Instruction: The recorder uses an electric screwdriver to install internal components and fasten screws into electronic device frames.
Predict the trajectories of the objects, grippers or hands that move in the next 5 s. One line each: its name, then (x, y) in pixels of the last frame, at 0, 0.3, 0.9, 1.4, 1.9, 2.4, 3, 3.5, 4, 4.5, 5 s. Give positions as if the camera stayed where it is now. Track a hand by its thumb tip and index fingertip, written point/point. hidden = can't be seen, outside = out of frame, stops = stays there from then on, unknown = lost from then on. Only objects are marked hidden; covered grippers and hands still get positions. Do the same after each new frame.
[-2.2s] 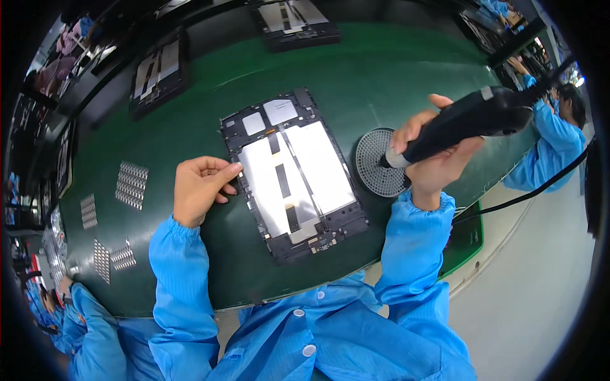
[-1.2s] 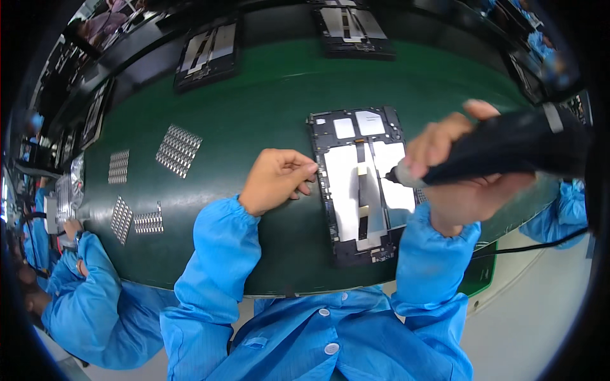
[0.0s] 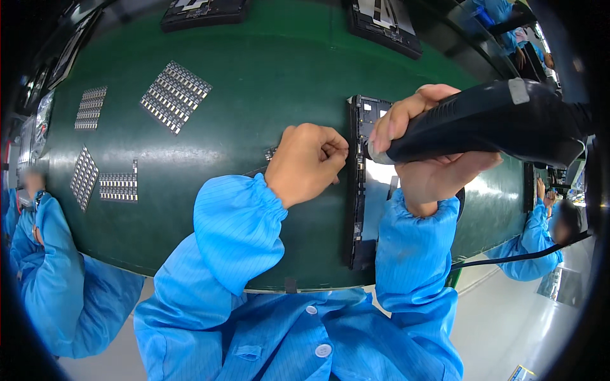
black electric screwdriver: (477, 124) (470, 114) (518, 195) (509, 198) (502, 197) (503, 197) (508, 199) (507, 198) (503, 191) (494, 189) (497, 192)
black tablet frame with silver panels: (379, 183) (383, 186) (394, 172) (314, 116) (311, 74) (354, 42) (321, 54) (368, 6) outside outside outside
black tablet frame with silver panels: (384, 24) (384, 24) (384, 24) (384, 24) (384, 24) (384, 24) (384, 24) (384, 24) (384, 24) outside (367, 82)
left hand: (342, 155)/(342, 152) (341, 154)/(340, 148) (385, 253)/(398, 227) (313, 194)/(311, 168) (262, 157)/(258, 141) (245, 116)/(250, 96) (233, 138)/(265, 84) (235, 52)/(256, 13) (223, 28)/outside (307, 24)/(334, 4) (346, 133)/(383, 100)
right hand: (512, 177)/(410, 82) (502, 157)/(415, 77) (535, 226)/(522, 157) (521, 223)/(507, 161) (514, 223)/(492, 165) (513, 217)/(491, 166) (516, 222)/(495, 169) (515, 219)/(492, 168) (513, 214)/(486, 163) (504, 207)/(475, 160) (505, 205)/(485, 166)

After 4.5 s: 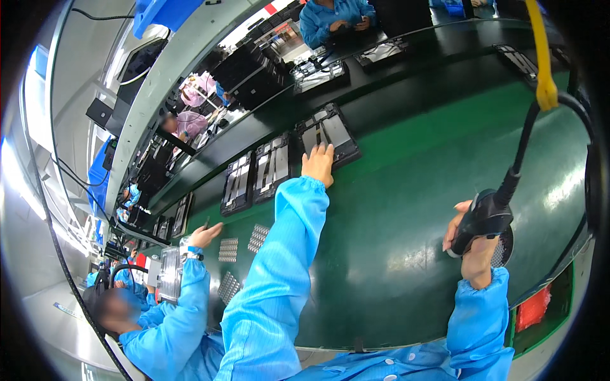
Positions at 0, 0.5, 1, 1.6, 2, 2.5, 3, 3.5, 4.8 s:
black electric screwdriver: (481, 221) (499, 216) (494, 221) (498, 212) (496, 215) (482, 217) (530, 197) (535, 200) (532, 190)
black tablet frame with silver panels: (328, 136) (350, 203) (379, 254) (379, 254) (379, 254) (379, 254) (379, 254) (405, 255) (420, 273)
short strip of metal brackets: hidden hidden hidden (325, 283) (327, 284) (325, 280) (325, 278) (326, 275) (343, 275)
left hand: (324, 170)/(330, 144) (346, 244)/(353, 214) (325, 294)/(302, 273) (327, 291)/(318, 278) (325, 289)/(320, 283) (324, 285)/(314, 280) (319, 275)/(313, 274) (406, 301)/(399, 297) (333, 271)/(330, 268)
right hand: (486, 238)/(458, 204) (508, 226)/(479, 198) (521, 226)/(482, 188) (514, 226)/(478, 188) (517, 226)/(478, 188) (491, 235)/(461, 196) (482, 208)/(497, 197) (492, 205)/(506, 195) (490, 199)/(503, 188)

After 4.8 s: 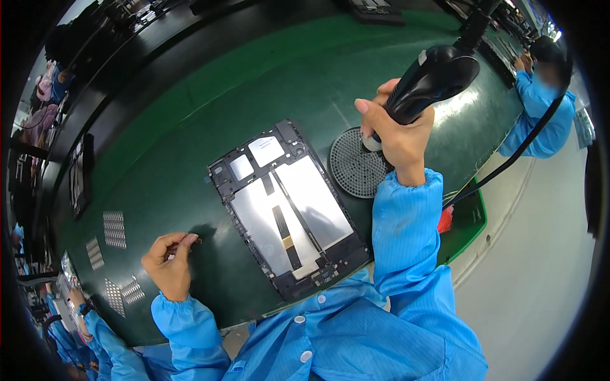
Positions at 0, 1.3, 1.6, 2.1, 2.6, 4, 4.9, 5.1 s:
black electric screwdriver: (422, 90) (269, 124) (236, 148) (211, 155) (211, 153) (398, 70) (296, 131) (223, 131)
black tablet frame with silver panels: (289, 210) (289, 210) (283, 212) (276, 218) (274, 219) (269, 219) (264, 225) (254, 232)
short strip of metal brackets: (197, 239) (177, 247) stops
left hand: (189, 238)/(183, 236) (223, 222)/(224, 220) (241, 211)/(240, 210) (239, 210)/(236, 206) (238, 210)/(235, 207) (255, 227)/(236, 188) (279, 247)/(261, 249) (261, 227)/(258, 237)
right hand: (360, 104)/(378, 90) (210, 172)/(218, 140) (190, 198)/(193, 162) (179, 209)/(179, 179) (183, 206)/(178, 178) (337, 81)/(354, 60) (231, 171)/(244, 112) (185, 190)/(187, 152)

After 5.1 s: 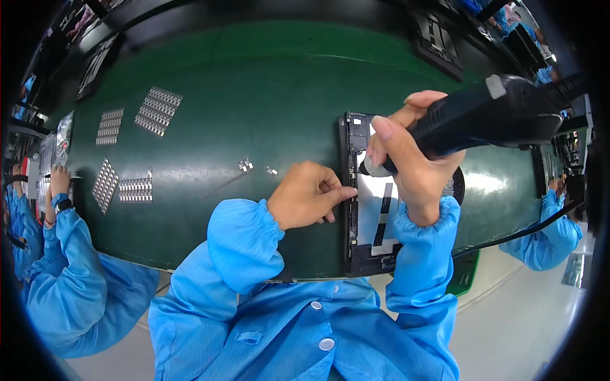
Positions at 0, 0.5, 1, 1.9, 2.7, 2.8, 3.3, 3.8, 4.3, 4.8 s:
black electric screwdriver: (472, 120) (453, 112) (448, 120) (470, 156) (412, 142) (402, 157) (406, 125) (504, 145) (515, 172) (510, 164)
black tablet frame with silver panels: (378, 195) (371, 195) (366, 194) (284, 13) outside stops
black tablet frame with silver panels: (437, 43) (437, 43) (437, 43) (437, 43) (437, 43) (432, 37) (419, 41) (405, 169) (385, 185) (391, 184)
left hand: (354, 194)/(339, 201) (355, 181)/(342, 195) (355, 196)/(340, 197) (265, 69)/(271, 49) (364, 75)/(386, 64) (384, 63)/(406, 53) (364, 58)/(385, 36) (319, 262)/(354, 225) (369, 281)/(389, 240) (388, 263)/(404, 234)
right hand: (377, 122)/(404, 97) (371, 115)/(397, 93) (362, 125)/(390, 103) (416, 143)/(444, 130) (390, 149)/(409, 131) (391, 161)/(412, 134) (399, 142)/(416, 128) (466, 133)/(477, 127) (483, 151)/(495, 148) (472, 146)/(483, 146)

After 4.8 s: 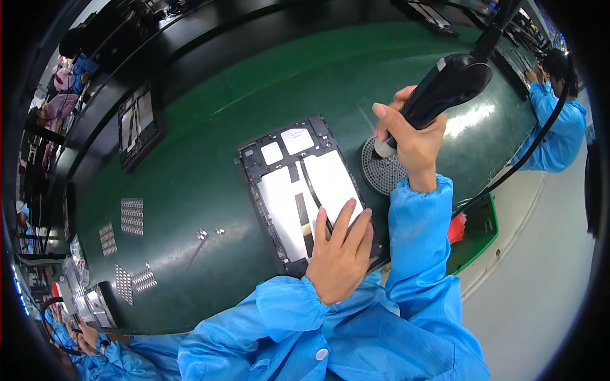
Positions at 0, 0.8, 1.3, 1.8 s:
left hand: (368, 262)/(367, 229) (307, 290)/(273, 237) (313, 279)/(287, 237) (313, 280)/(295, 244)
right hand: (379, 107)/(395, 98) (377, 109)/(393, 94) (358, 109)/(379, 83) (376, 108)/(392, 96)

